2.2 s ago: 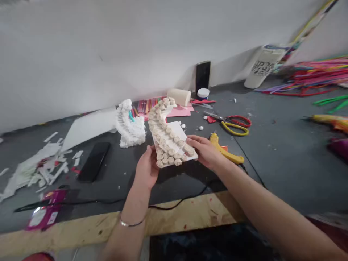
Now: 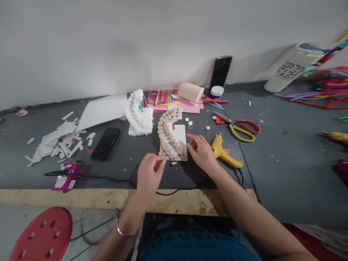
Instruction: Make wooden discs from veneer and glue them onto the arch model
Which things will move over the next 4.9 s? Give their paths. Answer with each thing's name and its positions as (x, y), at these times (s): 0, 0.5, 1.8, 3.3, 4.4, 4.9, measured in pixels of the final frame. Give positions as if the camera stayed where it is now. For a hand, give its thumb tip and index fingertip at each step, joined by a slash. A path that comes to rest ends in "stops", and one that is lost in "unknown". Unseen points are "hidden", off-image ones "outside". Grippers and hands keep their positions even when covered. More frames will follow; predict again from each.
small wooden disc: (174, 164) (175, 163) (174, 161) (166, 166) (181, 178) (186, 193)
left hand: (163, 160)/(164, 161) (174, 167)/(174, 165) (174, 165)/(175, 162) (164, 167)/(164, 167) (180, 178)/(179, 180) (183, 196)/(184, 193)
right hand: (190, 144)/(187, 136) (194, 139)/(189, 133) (202, 159)/(197, 155) (174, 159)/(175, 156) (184, 179)/(181, 181) (189, 194)/(188, 195)

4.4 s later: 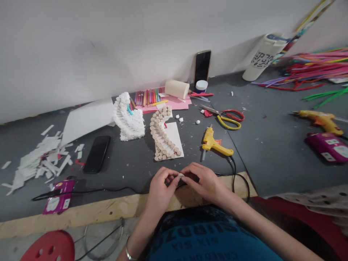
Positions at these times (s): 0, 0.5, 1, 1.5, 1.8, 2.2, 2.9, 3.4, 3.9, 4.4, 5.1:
small wooden disc: (181, 175) (186, 187) (178, 183) (164, 159) (156, 160) (150, 145) hidden hidden (189, 123) stops
left hand: (179, 176)/(179, 178) (185, 193)/(186, 190) (178, 188)/(178, 183) (165, 164)/(165, 161) (155, 164)/(155, 161) (150, 149)/(151, 144) (198, 115)/(198, 116) (192, 115)/(193, 116) (160, 159)/(160, 164) (152, 157)/(149, 154) (157, 161)/(155, 153)
right hand: (184, 176)/(181, 178) (191, 190)/(190, 191) (190, 183)/(188, 181) (176, 156)/(174, 155) (190, 155)/(187, 154) (216, 127)/(214, 126) (239, 113)/(234, 114) (236, 115)/(232, 116) (231, 116)/(227, 120) (228, 116)/(226, 118) (189, 155)/(188, 155)

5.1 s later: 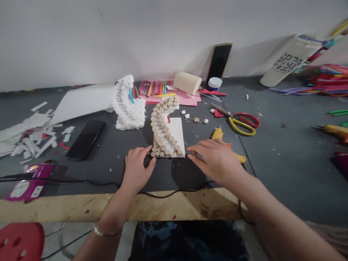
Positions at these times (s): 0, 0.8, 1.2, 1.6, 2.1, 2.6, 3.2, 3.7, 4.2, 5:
right hand: (191, 155)/(190, 155) (181, 154)/(182, 155) (180, 154)/(180, 155) (180, 154)/(180, 155) (181, 153)/(180, 152) (179, 155)/(181, 154) stops

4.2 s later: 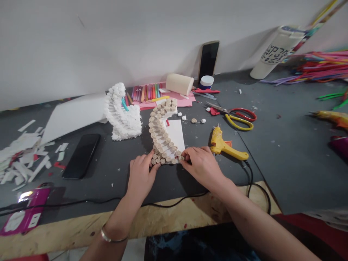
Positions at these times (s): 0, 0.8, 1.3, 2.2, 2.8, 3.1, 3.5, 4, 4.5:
yellow hot glue gun: (223, 146) (223, 146) (223, 146) (223, 146) (223, 146) (223, 146) (220, 146) (214, 141) (222, 148)
small wooden disc: (181, 157) (181, 157) (181, 158) (180, 158) (192, 167) (191, 186) (190, 211) (178, 195) (177, 168)
left hand: (156, 161)/(154, 151) (157, 162)/(153, 150) (160, 162)/(154, 148) (160, 162)/(155, 149) (158, 167)/(152, 151) (187, 214)/(201, 200) (191, 216)/(196, 207) (180, 198)/(178, 186) (179, 171)/(177, 165)
right hand: (184, 159)/(186, 159) (184, 159)/(185, 159) (182, 158)/(185, 159) (182, 159)/(184, 160) (189, 172)/(195, 173) (191, 214)/(200, 213) (223, 160)/(221, 151) (223, 150)/(223, 144) (223, 157)/(214, 160)

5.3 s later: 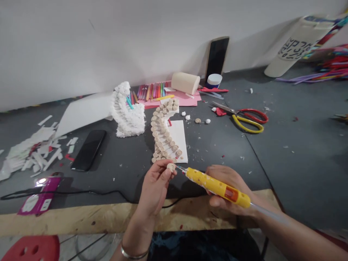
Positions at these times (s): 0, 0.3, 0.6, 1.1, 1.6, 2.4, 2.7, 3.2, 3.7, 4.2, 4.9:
yellow hot glue gun: (217, 188) (216, 189) (215, 190) (214, 189) (214, 189) (214, 188) (213, 188) (212, 190) (221, 173) (219, 157) (222, 151)
small wooden disc: (171, 167) (172, 169) (173, 169) (173, 169) (173, 168) (173, 168) (174, 168) (174, 168) (168, 165) (183, 160) (182, 157)
left hand: (171, 169)/(171, 163) (172, 168)/(172, 165) (173, 170)/(173, 167) (173, 169)/(173, 167) (174, 170)/(174, 167) (173, 169)/(173, 165) (175, 169)/(174, 166) (174, 169)/(173, 166) (168, 165)/(167, 163) (181, 164)/(182, 162) (183, 160)/(182, 159)
right hand: (214, 207)/(213, 197) (210, 210)/(213, 197) (205, 208)/(215, 196) (200, 202)/(214, 194) (199, 200)/(214, 193) (198, 197)/(215, 193) (199, 197)/(215, 193) (198, 198)/(212, 193) (208, 181)/(221, 182) (216, 166)/(228, 164) (215, 160)/(226, 157)

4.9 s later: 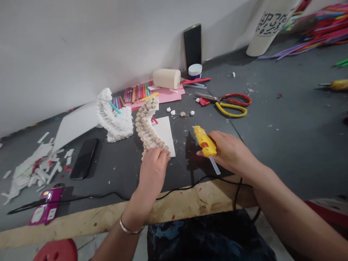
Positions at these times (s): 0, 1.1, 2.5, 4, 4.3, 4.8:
yellow hot glue gun: (206, 142) (202, 144) (201, 146) (180, 149) stops
left hand: (169, 157)/(169, 156) (167, 157)/(167, 158) (167, 158)/(168, 159) (126, 151)/(133, 146) (121, 150)/(127, 149) (112, 152)/(117, 174)
right hand: (198, 152)/(209, 147) (198, 153)/(211, 151) (197, 155)/(210, 151) (170, 159)/(173, 161) (182, 144)/(185, 149) (177, 113)/(177, 114)

